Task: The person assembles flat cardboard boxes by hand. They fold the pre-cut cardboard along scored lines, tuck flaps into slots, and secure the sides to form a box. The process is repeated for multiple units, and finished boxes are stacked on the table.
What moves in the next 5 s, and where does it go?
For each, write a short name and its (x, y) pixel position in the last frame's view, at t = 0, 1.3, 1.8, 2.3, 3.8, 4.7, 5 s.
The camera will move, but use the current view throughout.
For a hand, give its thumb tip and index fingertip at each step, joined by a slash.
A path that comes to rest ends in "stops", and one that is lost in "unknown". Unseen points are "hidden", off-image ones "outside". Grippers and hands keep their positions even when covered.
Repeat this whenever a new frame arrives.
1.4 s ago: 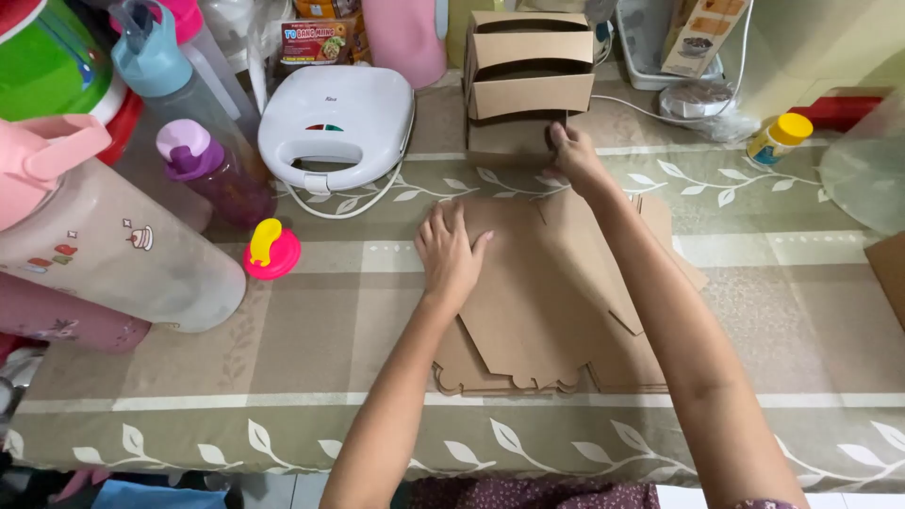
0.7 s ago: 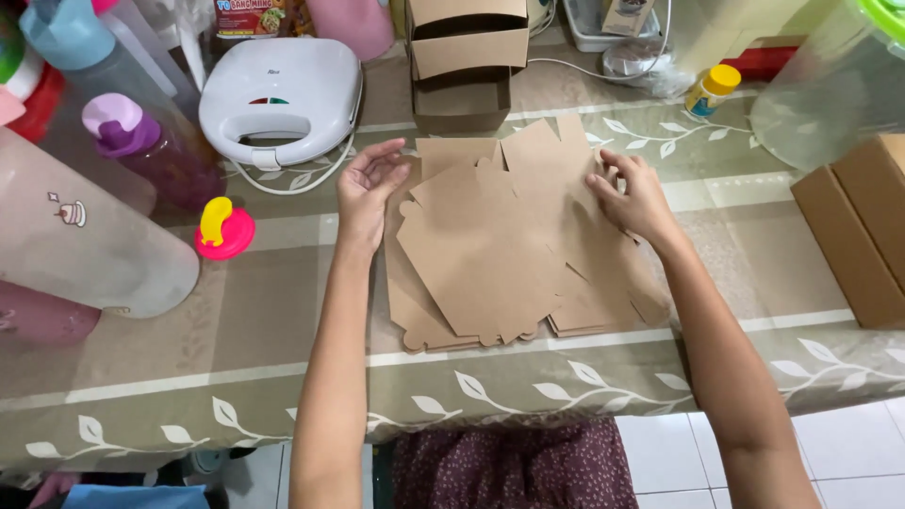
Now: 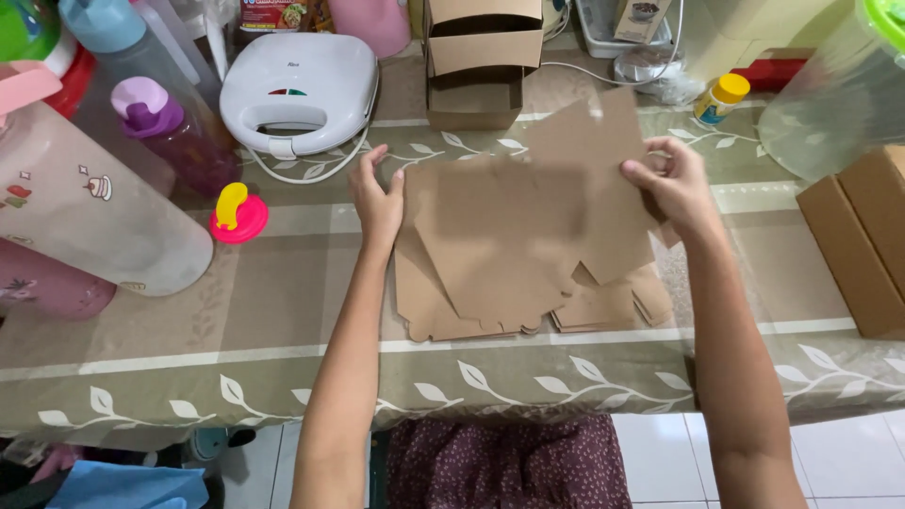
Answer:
brown cardboard box blank: (534, 209) (521, 214) (521, 220) (525, 222) (523, 216) (538, 204) (546, 180)
left hand: (400, 173)/(385, 147) (511, 285)/(514, 267) (494, 306)/(493, 307) (470, 293)/(486, 283) (518, 252)/(522, 250) (459, 276)/(430, 199) (494, 249)/(484, 223)
right hand: (619, 167)/(638, 146) (527, 297)/(538, 263) (568, 295)/(584, 243) (598, 297)/(602, 269) (524, 245)/(560, 163) (609, 218)/(624, 202) (630, 200)/(643, 177)

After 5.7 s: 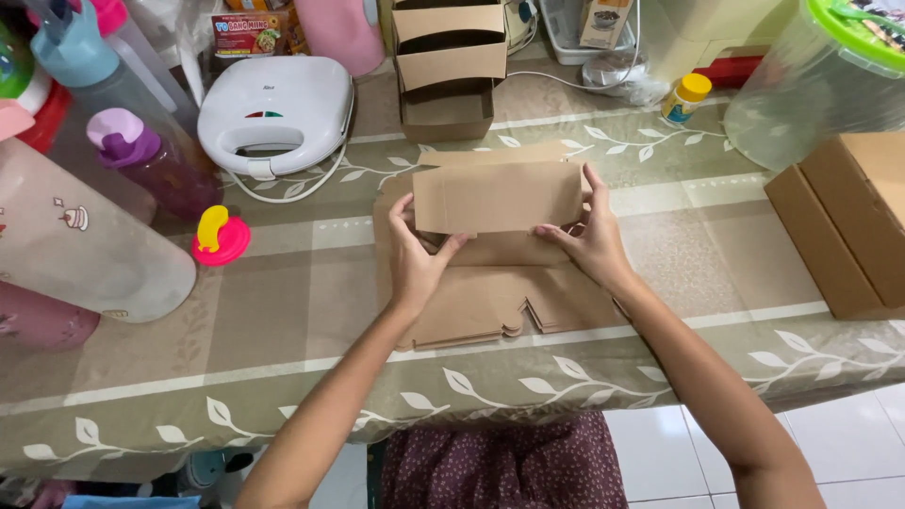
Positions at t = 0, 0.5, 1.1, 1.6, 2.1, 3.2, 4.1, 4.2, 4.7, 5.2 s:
brown cardboard box blank: (499, 205) (497, 219) (502, 220) (504, 167) (504, 197) (501, 202) (490, 201) (491, 198) (512, 189) (499, 177)
left hand: (468, 233)/(408, 198) (485, 263)/(489, 261) (435, 273)/(422, 241) (466, 253)/(437, 204) (456, 246)/(434, 216) (463, 224)/(430, 211) (464, 245)/(431, 202) (465, 244)/(421, 199) (419, 226)/(406, 157) (429, 207)/(417, 194)
right hand: (538, 229)/(591, 167) (516, 248)/(513, 261) (566, 266)/(574, 239) (571, 224)/(581, 191) (574, 222)/(574, 193) (544, 224)/(570, 185) (542, 255)/(568, 185) (543, 255)/(563, 202) (591, 167)/(628, 134) (576, 179)/(587, 175)

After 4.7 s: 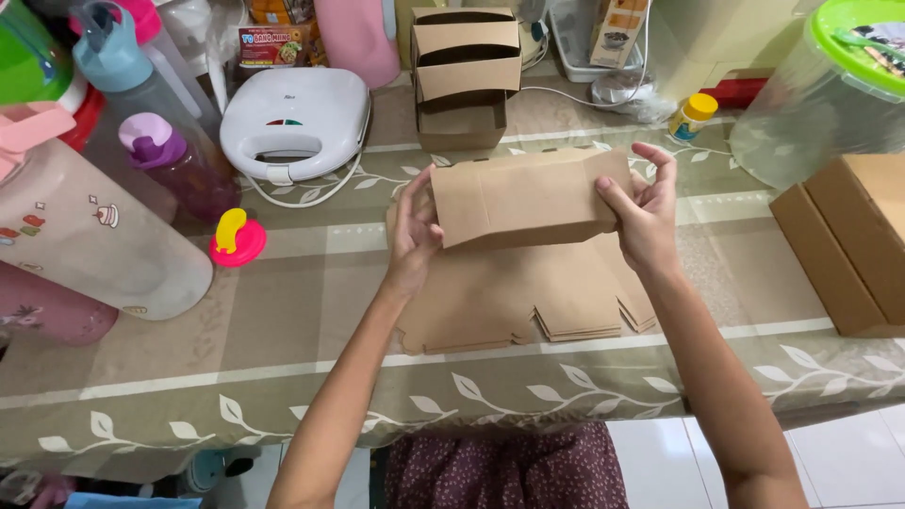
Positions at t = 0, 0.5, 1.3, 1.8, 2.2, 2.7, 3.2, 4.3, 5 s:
brown cardboard box blank: (526, 198) (513, 186) (507, 195) (483, 178) (492, 187) (497, 189) (513, 198) (495, 197) (509, 219)
left hand: (437, 230)/(425, 164) (445, 213)/(433, 200) (466, 218)/(468, 222) (447, 213)/(446, 215) (452, 218)/(451, 219) (450, 214)/(452, 217) (424, 210)/(432, 195) (428, 216)/(424, 181) (474, 225)/(452, 198)
right hand: (603, 178)/(639, 148) (587, 191)/(598, 187) (594, 182)/(604, 169) (552, 208)/(569, 178) (546, 218)/(545, 214) (565, 227)/(560, 191) (616, 189)/(599, 172) (573, 218)/(582, 183) (564, 215)/(581, 178)

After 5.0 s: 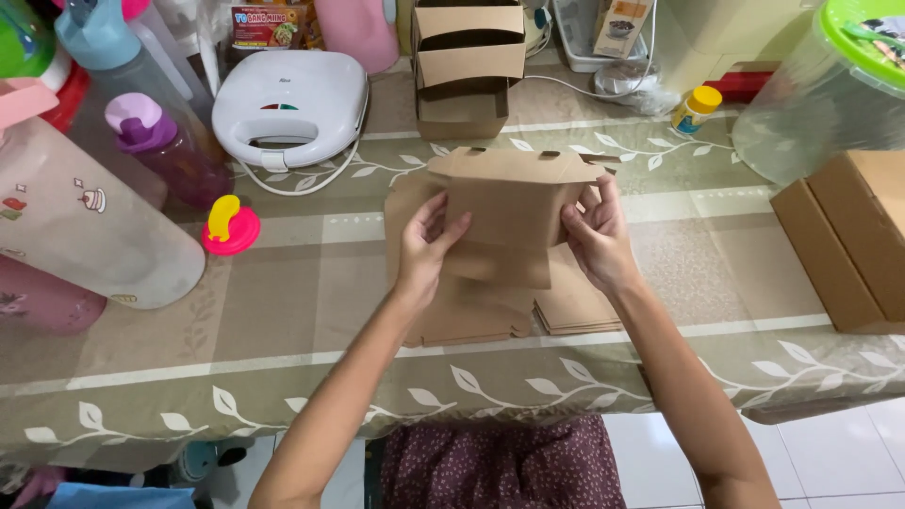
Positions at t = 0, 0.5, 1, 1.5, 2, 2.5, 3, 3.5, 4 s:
brown cardboard box blank: (509, 212) (500, 190) (503, 194) (512, 188) (510, 157) (499, 153) (460, 150) (500, 162) (511, 163)
left hand: (474, 218)/(451, 189) (473, 222)/(469, 212) (464, 215)/(459, 219) (474, 223)/(466, 220) (432, 202)/(382, 181) (438, 205)/(426, 182) (428, 197)/(439, 204) (466, 218)/(476, 225) (471, 220)/(471, 221)
right hand: (565, 208)/(583, 171) (547, 211)/(539, 201) (543, 211)/(543, 211) (573, 198)/(574, 196) (557, 214)/(556, 214) (543, 218)/(541, 224) (563, 203)/(578, 173) (562, 206)/(560, 191) (572, 206)/(570, 200)

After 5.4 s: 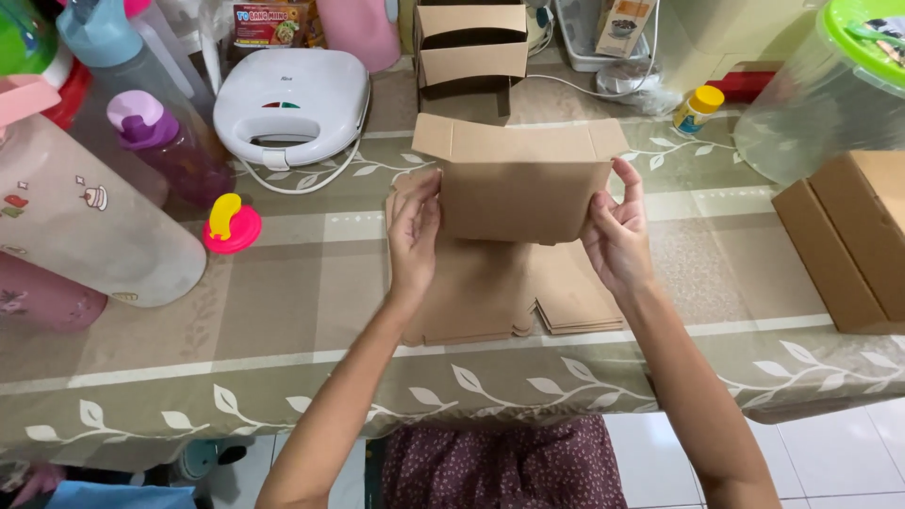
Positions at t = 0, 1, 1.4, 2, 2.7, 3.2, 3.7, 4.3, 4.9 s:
brown cardboard box blank: (519, 184) (510, 198) (537, 200) (505, 190) (514, 192) (515, 196) (514, 197) (559, 207) (536, 173)
left hand: (431, 199)/(437, 179) (456, 214)/(460, 219) (497, 231)/(485, 227) (437, 208)/(388, 180) (438, 199)/(424, 177) (457, 212)/(461, 215) (480, 229)/(480, 231) (495, 245)/(492, 236) (507, 189)/(510, 178)
right hand: (604, 200)/(615, 172) (553, 215)/(554, 212) (603, 196)/(608, 200) (557, 216)/(567, 211) (555, 218)/(561, 214) (585, 199)/(603, 165) (569, 208)/(571, 206) (652, 138)/(645, 126) (537, 188)/(551, 175)

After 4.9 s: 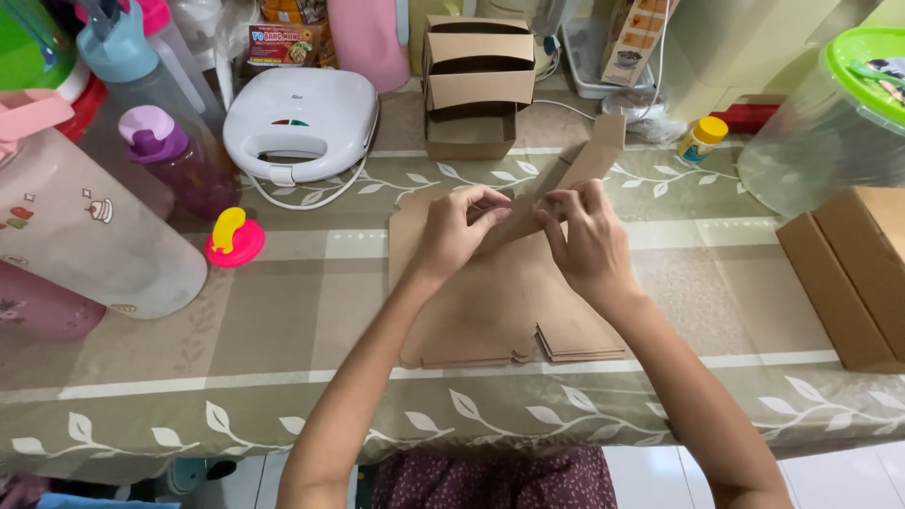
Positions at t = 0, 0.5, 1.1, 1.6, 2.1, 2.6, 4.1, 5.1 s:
brown cardboard box blank: (537, 198) (535, 187) (511, 187) (506, 194) (503, 197) (508, 200) (496, 178) (491, 171)
left hand: (508, 213)/(512, 202) (509, 187)/(512, 180) (514, 195)/(513, 199) (521, 199)/(520, 206) (520, 199)/(515, 201) (524, 204)/(516, 205) (524, 184)/(511, 157) (526, 208)/(512, 201)
right hand: (538, 213)/(553, 200) (562, 192)/(569, 186) (528, 213)/(532, 193) (533, 218)/(522, 213) (530, 226)/(519, 219) (531, 238)/(527, 235) (491, 264)/(536, 212) (543, 233)/(557, 234)

